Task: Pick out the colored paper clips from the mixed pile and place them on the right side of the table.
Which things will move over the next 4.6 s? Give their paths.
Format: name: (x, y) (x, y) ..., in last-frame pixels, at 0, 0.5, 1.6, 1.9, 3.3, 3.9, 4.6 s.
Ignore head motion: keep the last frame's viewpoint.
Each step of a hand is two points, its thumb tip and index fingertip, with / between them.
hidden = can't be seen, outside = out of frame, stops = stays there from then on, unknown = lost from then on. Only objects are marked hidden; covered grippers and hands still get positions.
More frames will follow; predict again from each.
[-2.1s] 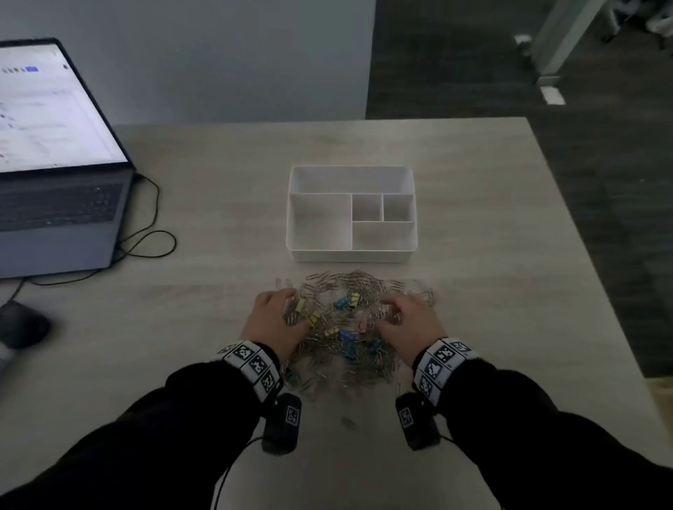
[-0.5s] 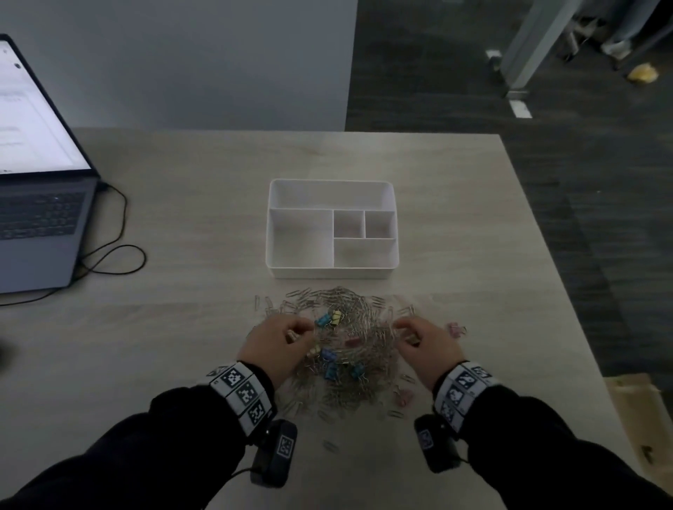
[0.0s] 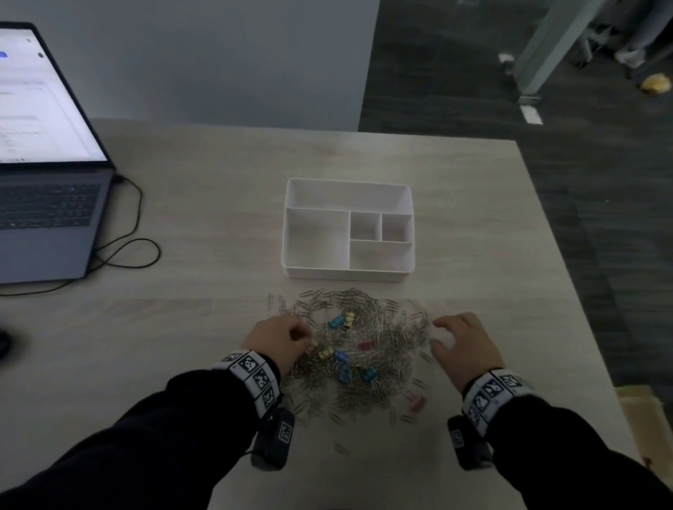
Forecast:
pink binder clip: (366, 345) hidden (431, 363) (478, 376) hidden (479, 376) hidden
pink binder clip: (417, 404) (417, 404) (417, 404) (417, 404) (450, 391) (460, 386) (460, 386)
teal binder clip: (336, 322) (336, 322) (349, 321) (425, 353) hidden (474, 390) hidden
blue binder clip: (341, 358) (341, 358) (341, 358) hidden (342, 362) (326, 360) (335, 349)
left hand: (311, 337)/(311, 337) (307, 317)/(307, 321) (343, 319)/(343, 320) (418, 349)/(414, 349) (351, 368)/(353, 356) (320, 357)/(323, 357) (325, 347)/(326, 345)
right hand: (433, 340)/(433, 325) (362, 341)/(356, 339) (431, 354)/(435, 353) (477, 373)/(483, 368) (446, 387)/(456, 397) (376, 376)/(366, 363) (469, 360)/(468, 358)

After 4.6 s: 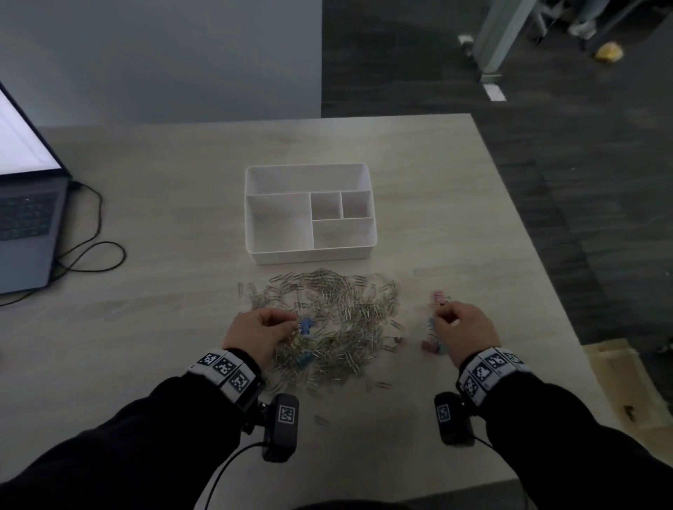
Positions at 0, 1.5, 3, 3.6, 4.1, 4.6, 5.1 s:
pile of silver paper clips: (328, 321) (328, 321) (328, 321) (328, 321) (302, 325) (294, 322) (302, 317)
blue binder clip: (306, 326) (309, 337) (451, 316) stops
yellow binder clip: hidden (301, 350) (424, 345) hidden hidden hidden hidden
left hand: (296, 325)/(296, 322) (301, 335)/(302, 334) (416, 344)/(418, 340) (303, 337)/(301, 328) (277, 377)/(246, 316) (267, 359)/(260, 347) (284, 346)/(288, 339)
right hand: (435, 321)/(434, 320) (381, 333)/(376, 325) (419, 352)/(419, 333) (421, 321)/(425, 312) (342, 361)/(353, 304) (312, 355)/(312, 332) (306, 355)/(303, 335)

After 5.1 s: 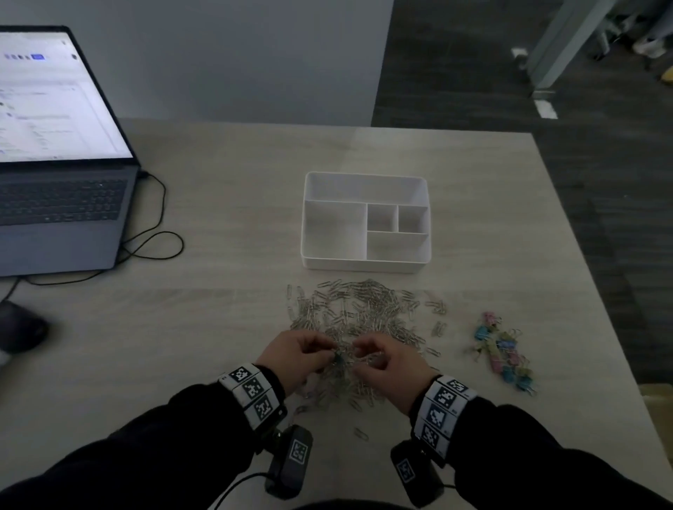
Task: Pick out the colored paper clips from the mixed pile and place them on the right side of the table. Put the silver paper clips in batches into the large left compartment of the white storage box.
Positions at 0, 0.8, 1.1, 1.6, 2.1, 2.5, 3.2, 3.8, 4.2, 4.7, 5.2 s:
pile of silver paper clips: (352, 328) (364, 343) (355, 341) (349, 330) (346, 330) (346, 330) (346, 330) (346, 330) (363, 338) (349, 345) (348, 344)
teal binder clip: (339, 358) (468, 356) stops
bunch of silver paper clips: hidden hidden hidden (350, 349) (338, 286) (332, 233) (332, 239) stops
left hand: (331, 355)/(336, 348) (329, 363)/(309, 323) (322, 383)/(306, 315) (327, 352)/(330, 340) (327, 274)/(325, 271) (326, 221)/(327, 221) (313, 275)/(317, 278) (339, 255)/(346, 244) (321, 303)/(320, 288) (304, 361)/(282, 337) (315, 387)/(305, 381)
right hand: (354, 367)/(351, 347) (452, 353)/(456, 340) (385, 377)/(396, 323) (370, 358)/(362, 348) (348, 284)/(348, 276) (334, 226)/(336, 223) (372, 272)/(369, 273) (418, 311)/(414, 310) (420, 325)/(436, 300) (387, 388)/(393, 338) (386, 387)/(386, 386)

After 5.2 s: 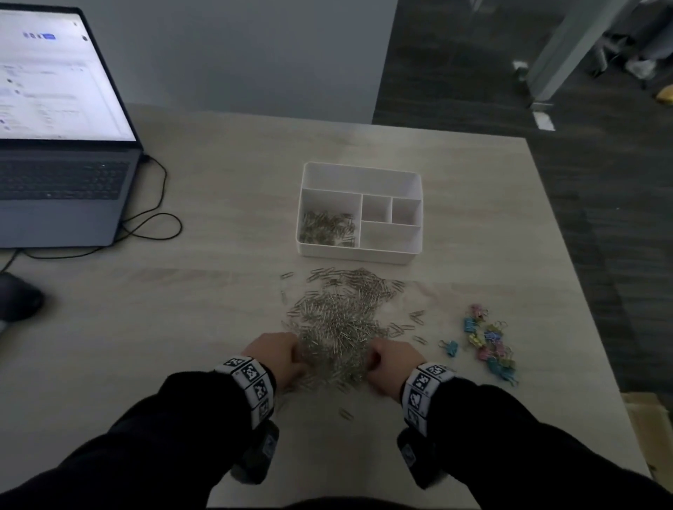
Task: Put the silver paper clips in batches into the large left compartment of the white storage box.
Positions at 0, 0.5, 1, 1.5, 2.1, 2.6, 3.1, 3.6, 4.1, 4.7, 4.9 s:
pile of silver paper clips: (339, 326) (343, 330) (339, 309) (334, 314) (336, 310) (338, 300) (328, 300) (328, 300) (328, 300) (341, 307) (342, 309)
bunch of silver paper clips: hidden hidden hidden hidden hidden (338, 314) (333, 267) (328, 224) hidden hidden hidden
left hand: (304, 367)/(295, 360) (287, 428)/(288, 436) (296, 352)/(320, 355) (284, 329)/(284, 332) (319, 344)/(325, 297) (319, 321)/(323, 315) (318, 273)/(316, 270) (319, 221)/(317, 220) (311, 243)/(315, 246) (331, 350)/(332, 281) (338, 339)/(339, 280)
right hand: (373, 369)/(373, 368) (344, 426)/(340, 419) (353, 350)/(352, 351) (372, 357)/(376, 370) (351, 348)/(352, 303) (356, 321)/(353, 320) (344, 252)/(345, 251) (343, 225)/(339, 223) (378, 264)/(375, 263) (351, 335)/(363, 278) (348, 342)/(352, 285)

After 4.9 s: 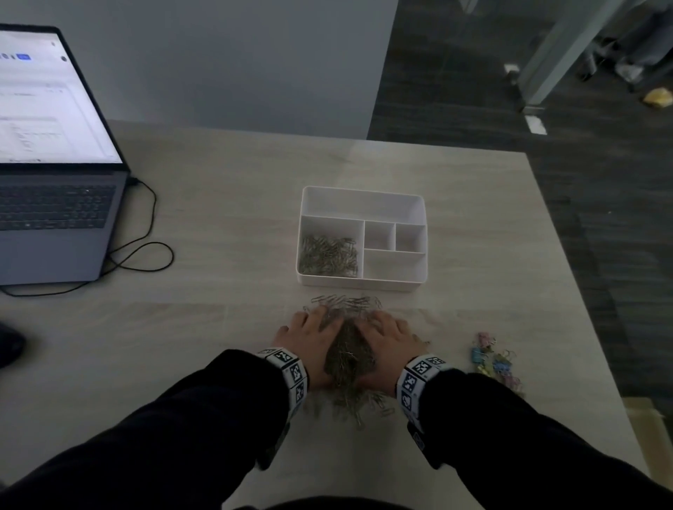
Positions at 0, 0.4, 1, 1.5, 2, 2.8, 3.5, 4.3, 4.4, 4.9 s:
pile of silver paper clips: (348, 352) (348, 357) (339, 371) (339, 371) (339, 371) (340, 365) (342, 366) (337, 367) (338, 367) (343, 376)
bunch of silver paper clips: hidden (347, 348) (340, 329) (335, 249) hidden hidden hidden hidden hidden hidden
left hand: (343, 379)/(342, 313) (331, 345)/(338, 334) (323, 331)/(327, 326) (328, 246)/(330, 243) (305, 260)/(313, 256) (317, 324)/(328, 291) (321, 367)/(306, 311) (323, 396)/(323, 324) (328, 390)/(330, 328) (329, 369)/(328, 357)
right hand: (353, 382)/(355, 318) (359, 359)/(352, 343) (358, 341)/(354, 336) (357, 316)/(356, 312) (333, 254)/(334, 251) (359, 343)/(355, 305) (358, 346)/(361, 303) (355, 400)/(349, 336) (350, 393)/(343, 339) (353, 371)/(345, 360)

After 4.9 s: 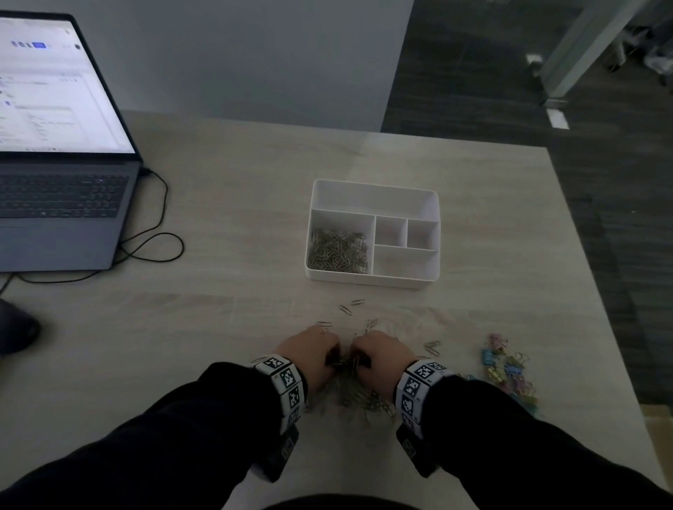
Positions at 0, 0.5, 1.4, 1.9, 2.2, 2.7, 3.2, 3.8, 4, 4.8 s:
pile of silver paper clips: (349, 373) (350, 381) (350, 381) (343, 377) (358, 382) (350, 380) (352, 379) (352, 380) (348, 387) (348, 387)
bunch of silver paper clips: (347, 359) (351, 332) (342, 252) hidden hidden hidden hidden hidden hidden hidden
bunch of silver paper clips: hidden hidden hidden hidden hidden hidden hidden (353, 363) (349, 346) (340, 247)
left hand: (335, 366)/(335, 353) (341, 338)/(342, 336) (325, 252)/(329, 249) (328, 358)/(329, 315) (340, 379)/(340, 329) (309, 413)/(326, 341) (327, 393)/(341, 342) (337, 369)/(342, 360) (334, 355)/(342, 345) (325, 243)/(328, 235)
right hand: (360, 368)/(352, 357) (364, 336)/(358, 331) (362, 262)/(353, 252) (355, 380)/(340, 334) (391, 362)/(398, 322) (376, 408)/(382, 350) (365, 407)/(365, 356) (364, 370)/(357, 368) (363, 357)/(359, 353) (347, 256)/(350, 252)

